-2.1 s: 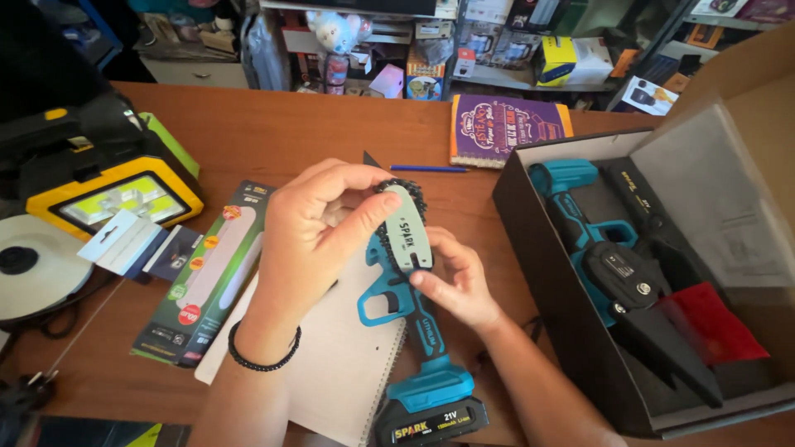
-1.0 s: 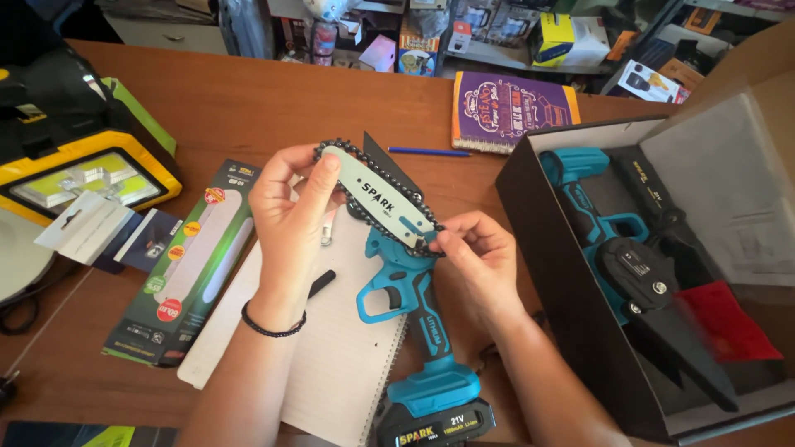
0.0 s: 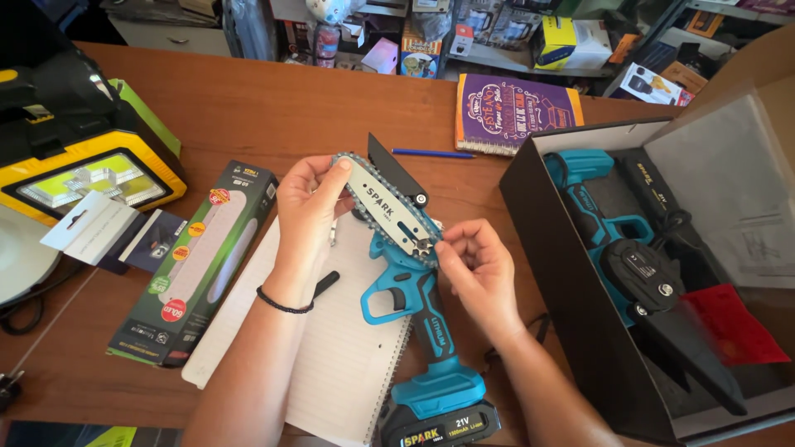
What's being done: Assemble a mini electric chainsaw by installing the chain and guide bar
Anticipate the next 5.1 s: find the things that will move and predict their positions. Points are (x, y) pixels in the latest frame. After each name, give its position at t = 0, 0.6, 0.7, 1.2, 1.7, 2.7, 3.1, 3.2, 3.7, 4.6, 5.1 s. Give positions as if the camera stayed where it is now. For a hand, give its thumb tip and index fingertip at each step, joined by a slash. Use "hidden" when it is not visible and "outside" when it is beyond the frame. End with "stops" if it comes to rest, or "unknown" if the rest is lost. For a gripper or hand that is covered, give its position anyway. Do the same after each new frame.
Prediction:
left hand: (349, 160)/(346, 161) (341, 159)/(339, 159) (340, 158)/(338, 158) (341, 157)/(339, 158) (344, 159)/(342, 160) (374, 177)/(364, 177) (373, 175)/(361, 174) (373, 175)/(361, 173) (375, 178)/(365, 177) (383, 183)/(372, 182) (382, 187)/(372, 179)
right hand: (440, 247)/(445, 239) (437, 247)/(435, 237) (437, 246)/(435, 235) (440, 243)/(434, 232) (428, 254)/(426, 229) (423, 256)/(417, 226) (426, 181)/(427, 159) (405, 173)/(411, 155) (419, 172)/(432, 153) (415, 245)/(410, 230) (412, 247)/(406, 232)

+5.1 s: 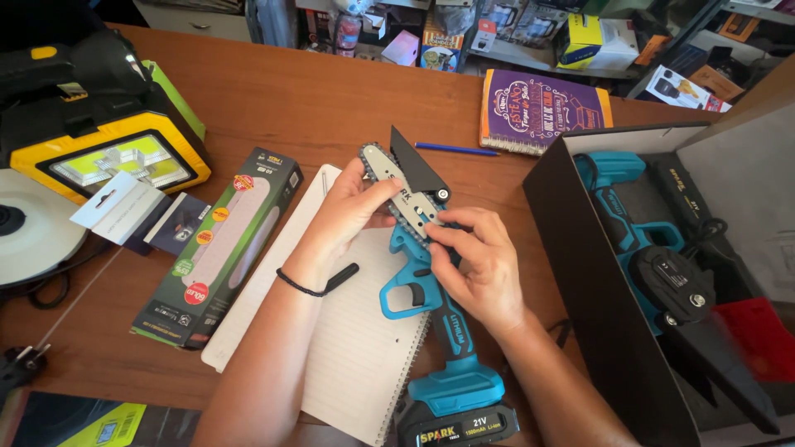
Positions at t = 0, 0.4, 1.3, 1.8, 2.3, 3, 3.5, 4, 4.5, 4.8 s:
right hand: (433, 244)/(428, 228) (435, 242)/(430, 227) (435, 247)/(438, 214) (437, 249)/(437, 227) (436, 263)/(438, 218) (437, 265)/(436, 220) (433, 267)/(430, 225) (432, 261)/(430, 226) (432, 262)/(432, 221) (433, 256)/(437, 202)

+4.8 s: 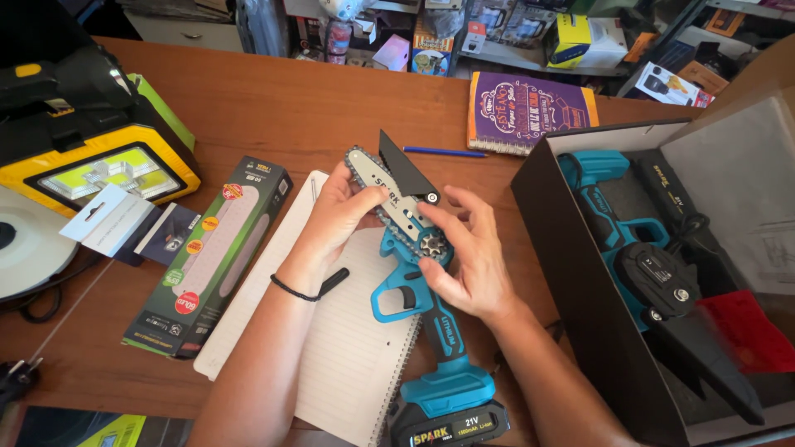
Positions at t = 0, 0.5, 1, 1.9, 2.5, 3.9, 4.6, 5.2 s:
SPARK guide bar with chain: (385, 194) (385, 194) (385, 196) (388, 200) (383, 203) (381, 199) (383, 200) (318, 230)
left hand: (388, 191)/(380, 173) (389, 193)/(378, 175) (389, 196)/(377, 180) (385, 195)/(385, 171) (385, 194)/(385, 173) (381, 191)/(383, 174) (372, 184)/(376, 174) (327, 207)/(330, 203)
right hand: (421, 259)/(424, 206) (419, 260)/(424, 197) (413, 265)/(424, 194) (418, 252)/(435, 194) (417, 248)/(420, 193) (413, 244)/(412, 178) (476, 218)/(431, 183) (463, 231)/(435, 198)

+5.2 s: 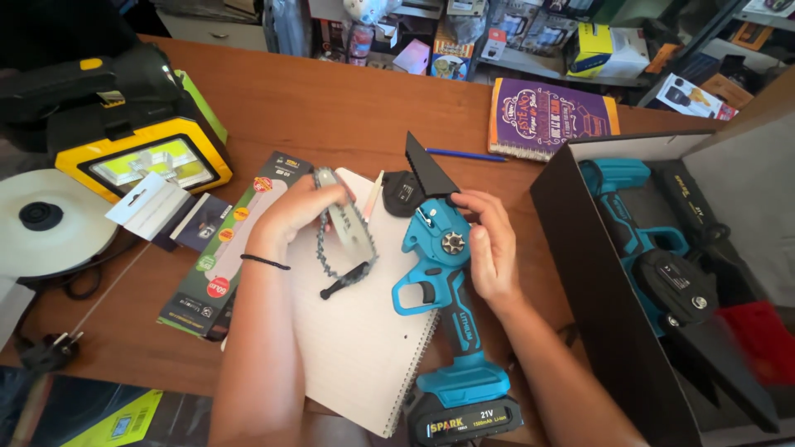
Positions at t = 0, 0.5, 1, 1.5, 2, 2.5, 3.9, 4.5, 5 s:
SPARK guide bar with chain: (344, 221) (366, 233) (380, 245) stops
thin silver screwdriver shaft: hidden hidden (339, 198) (339, 158) (392, 184) (385, 179) (399, 188) stops
left hand: (349, 202)/(352, 198) (370, 210)/(351, 189) (343, 194)/(331, 194) (343, 172)/(335, 162) (387, 170)/(385, 165) (385, 176)/(384, 171) (396, 181)/(394, 167) stops
right hand: (483, 228)/(455, 195) (469, 219)/(459, 194) (469, 217)/(457, 191) (466, 219)/(455, 193) (463, 225)/(452, 198) stops

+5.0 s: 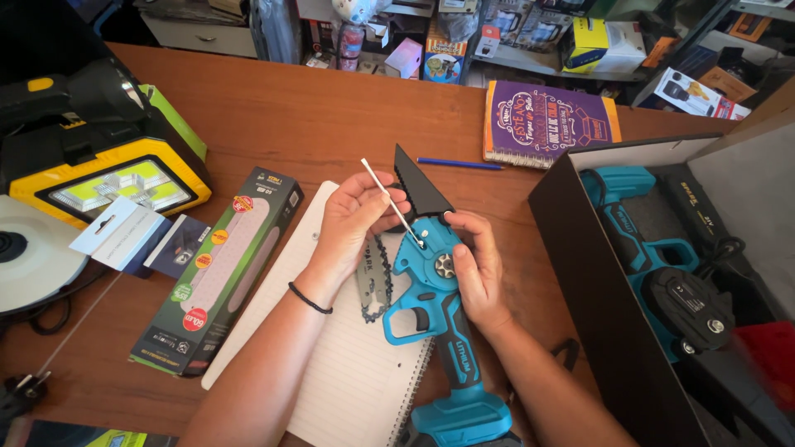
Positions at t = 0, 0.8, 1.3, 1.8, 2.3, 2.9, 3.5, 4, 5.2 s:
SPARK guide bar with chain: (373, 272) (373, 272) (373, 272) (373, 272) (373, 272) (373, 272) (373, 272) (373, 267) (376, 219)
thin silver screwdriver shaft: (393, 204) (392, 205) (387, 209) (353, 189) (323, 214) hidden hidden hidden hidden
left hand: (389, 197)/(389, 179) (397, 193)/(394, 192) (396, 191)/(386, 205) (362, 169)/(358, 193) (331, 209)/(310, 216) (384, 213)/(404, 220) (375, 204)/(370, 210) (377, 233)/(350, 228) (378, 197)/(362, 186)

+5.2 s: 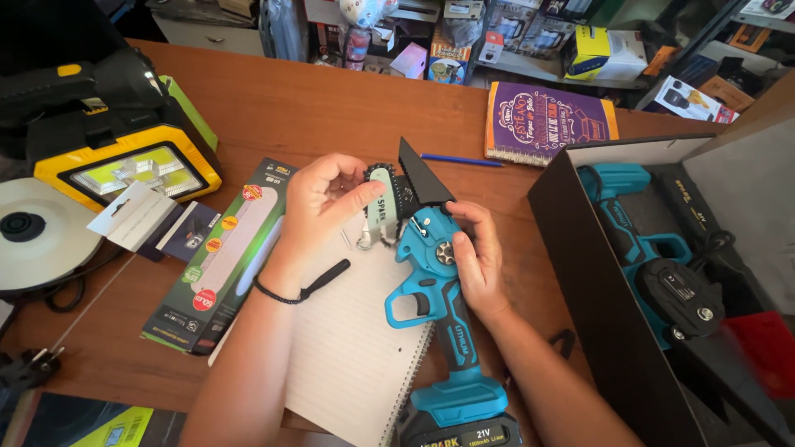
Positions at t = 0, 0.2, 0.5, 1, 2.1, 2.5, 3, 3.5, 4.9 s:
SPARK guide bar with chain: (381, 205) (377, 206) (403, 219) (479, 221) (471, 221) (431, 197) (411, 179) (407, 194) (402, 193)
left hand: (383, 188)/(367, 177) (377, 184)/(360, 176) (402, 197)/(387, 185) (474, 218)/(470, 194) (458, 238)/(456, 222) (433, 206)/(423, 208) (406, 183)/(397, 183) (407, 184)/(390, 178) (400, 178)/(385, 175)
right hand: (461, 233)/(451, 206) (452, 234)/(459, 196) (421, 273)/(450, 208) (448, 256)/(460, 251) (461, 252)/(462, 252) (447, 262)/(459, 237) (447, 263)/(467, 247) (462, 250)/(468, 241) (464, 240)/(469, 231)

